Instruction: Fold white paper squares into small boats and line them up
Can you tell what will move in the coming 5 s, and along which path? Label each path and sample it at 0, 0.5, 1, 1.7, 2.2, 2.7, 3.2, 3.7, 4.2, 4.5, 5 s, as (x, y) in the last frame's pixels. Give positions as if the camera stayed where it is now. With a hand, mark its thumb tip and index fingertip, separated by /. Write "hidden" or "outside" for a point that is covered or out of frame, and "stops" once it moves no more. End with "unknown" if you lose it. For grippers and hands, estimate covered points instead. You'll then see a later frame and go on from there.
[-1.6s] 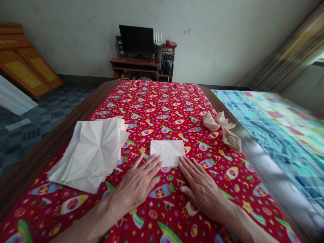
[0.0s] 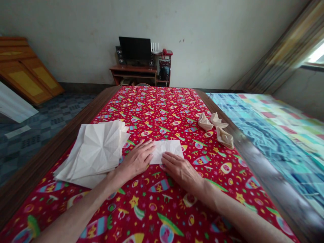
white paper square: (166, 151) (166, 149) (162, 153) (164, 159) (164, 152) stops
left hand: (152, 155)/(157, 147) (155, 166)/(158, 151) (150, 155)/(160, 147) (148, 165)/(163, 161) (154, 159)/(156, 160) (155, 153)/(153, 157) (156, 151)/(151, 156) (167, 164)/(173, 154) (166, 165)/(173, 155) (166, 165)/(172, 155) (158, 167)/(164, 156)
right hand: (163, 169)/(160, 164) (167, 165)/(160, 158) (173, 161)/(164, 159) (179, 164)/(173, 161) (177, 161)/(177, 164) (175, 154)/(179, 160) (175, 151)/(179, 157) (176, 151)/(179, 157) (175, 151)/(179, 157) (173, 163)/(169, 157) (176, 172)/(171, 157)

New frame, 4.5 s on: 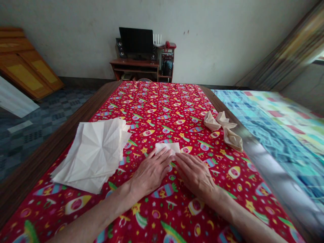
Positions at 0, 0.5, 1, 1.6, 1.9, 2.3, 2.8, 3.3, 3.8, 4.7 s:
white paper square: (169, 148) (168, 151) (170, 151) (169, 151) (171, 142) (174, 145) (170, 150) stops
left hand: (170, 168)/(176, 156) (161, 169)/(168, 158) (168, 163)/(167, 148) (160, 160)/(163, 148) (155, 152)/(159, 135) (162, 158)/(170, 142) (164, 167)/(164, 169) (162, 159)/(159, 162) stops
right hand: (178, 166)/(173, 159) (181, 176)/(175, 159) (176, 157)/(173, 145) (179, 151)/(180, 154) (186, 144)/(186, 147) (180, 164)/(178, 163) (177, 166)/(177, 168) (180, 171)/(172, 163) (180, 173)/(172, 164) (181, 175)/(173, 164)

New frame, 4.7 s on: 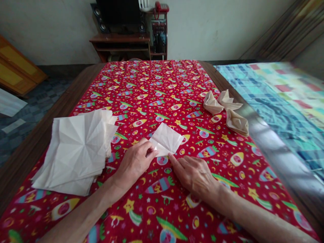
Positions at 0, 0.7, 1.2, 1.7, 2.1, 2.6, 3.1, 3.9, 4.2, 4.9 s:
white paper square: (166, 140) (166, 140) (165, 140) (166, 140) (165, 140) (163, 141) (163, 142) (162, 142) (165, 141) (167, 152)
left hand: (156, 150)/(151, 155) (155, 150)/(151, 155) (155, 150)/(151, 155) (155, 150)/(151, 155) (155, 149)/(155, 139) (155, 166)/(170, 153) (151, 171)/(159, 157) (158, 166)/(165, 156) (152, 161)/(162, 154) (147, 167)/(163, 158)
right hand: (179, 167)/(169, 156) (177, 166)/(171, 156) (177, 166)/(172, 156) (177, 167)/(172, 157) (175, 167)/(170, 158) (175, 165)/(170, 157) (175, 164)/(171, 156) (182, 143)/(177, 132) (180, 137)/(177, 128) (180, 181)/(174, 168)

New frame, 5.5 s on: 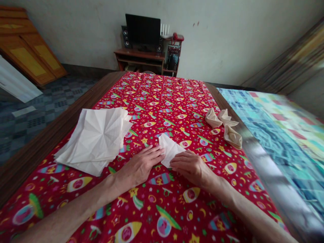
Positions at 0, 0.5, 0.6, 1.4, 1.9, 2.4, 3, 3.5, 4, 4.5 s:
left hand: (152, 163)/(166, 156) (153, 162)/(166, 156) (152, 163)/(167, 155) (152, 171)/(169, 162) (151, 164)/(166, 154) (153, 166)/(168, 155) (152, 169)/(168, 160) (156, 170)/(166, 161) (152, 170)/(166, 161) (166, 162)/(164, 164)
right hand: (174, 169)/(170, 170) (171, 154)/(174, 158) (171, 153)/(174, 157) (172, 150)/(176, 154) (173, 151)/(175, 155) (172, 151)/(175, 154) (172, 151)/(176, 155) (171, 174)/(161, 161) (179, 181)/(174, 162) (181, 159)/(181, 162)

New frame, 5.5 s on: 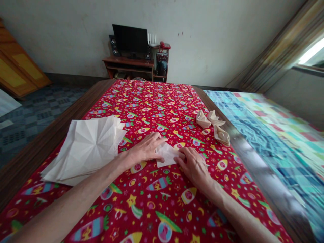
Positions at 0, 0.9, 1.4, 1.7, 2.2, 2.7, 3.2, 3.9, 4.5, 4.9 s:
left hand: (163, 160)/(167, 143) (163, 156)/(161, 144) (159, 150)/(157, 149) (154, 149)/(154, 152) (147, 159)/(155, 155) (170, 174)/(174, 157) (149, 166)/(156, 155) (160, 155)/(158, 148) (161, 149)/(165, 148) (156, 154)/(158, 156)
right hand: (178, 158)/(178, 154) (176, 152)/(177, 155) (171, 151)/(172, 152) (175, 151)/(174, 155) (178, 159)/(173, 156) (175, 174)/(171, 155) (179, 165)/(173, 156) (174, 154)/(174, 139) (177, 151)/(177, 153) (175, 156)/(175, 157)

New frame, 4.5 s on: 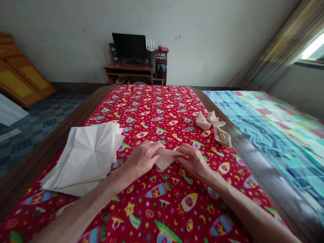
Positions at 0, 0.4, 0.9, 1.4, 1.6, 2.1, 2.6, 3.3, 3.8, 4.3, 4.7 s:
white paper square: (166, 158) (165, 156) (164, 157) (163, 156) (163, 156) (167, 155) (166, 153) (165, 154) (162, 156) (159, 154) (158, 151)
left hand: (159, 153)/(163, 152) (155, 158)/(157, 161) (154, 165)/(156, 165) (150, 158)/(147, 162) (150, 156)/(147, 161) (154, 162)/(166, 157) (167, 177)/(172, 160) (160, 176)/(165, 161) (147, 163)/(151, 156) (145, 158)/(151, 153) (146, 154)/(146, 140)
right hand: (176, 155)/(175, 157) (174, 160)/(174, 161) (175, 165)/(175, 165) (177, 157)/(180, 162) (176, 157)/(181, 163) (177, 157)/(182, 163) (178, 157)/(178, 151) (174, 181)/(169, 160) (173, 167)/(168, 163) (172, 163)/(165, 159) (167, 156)/(164, 152)

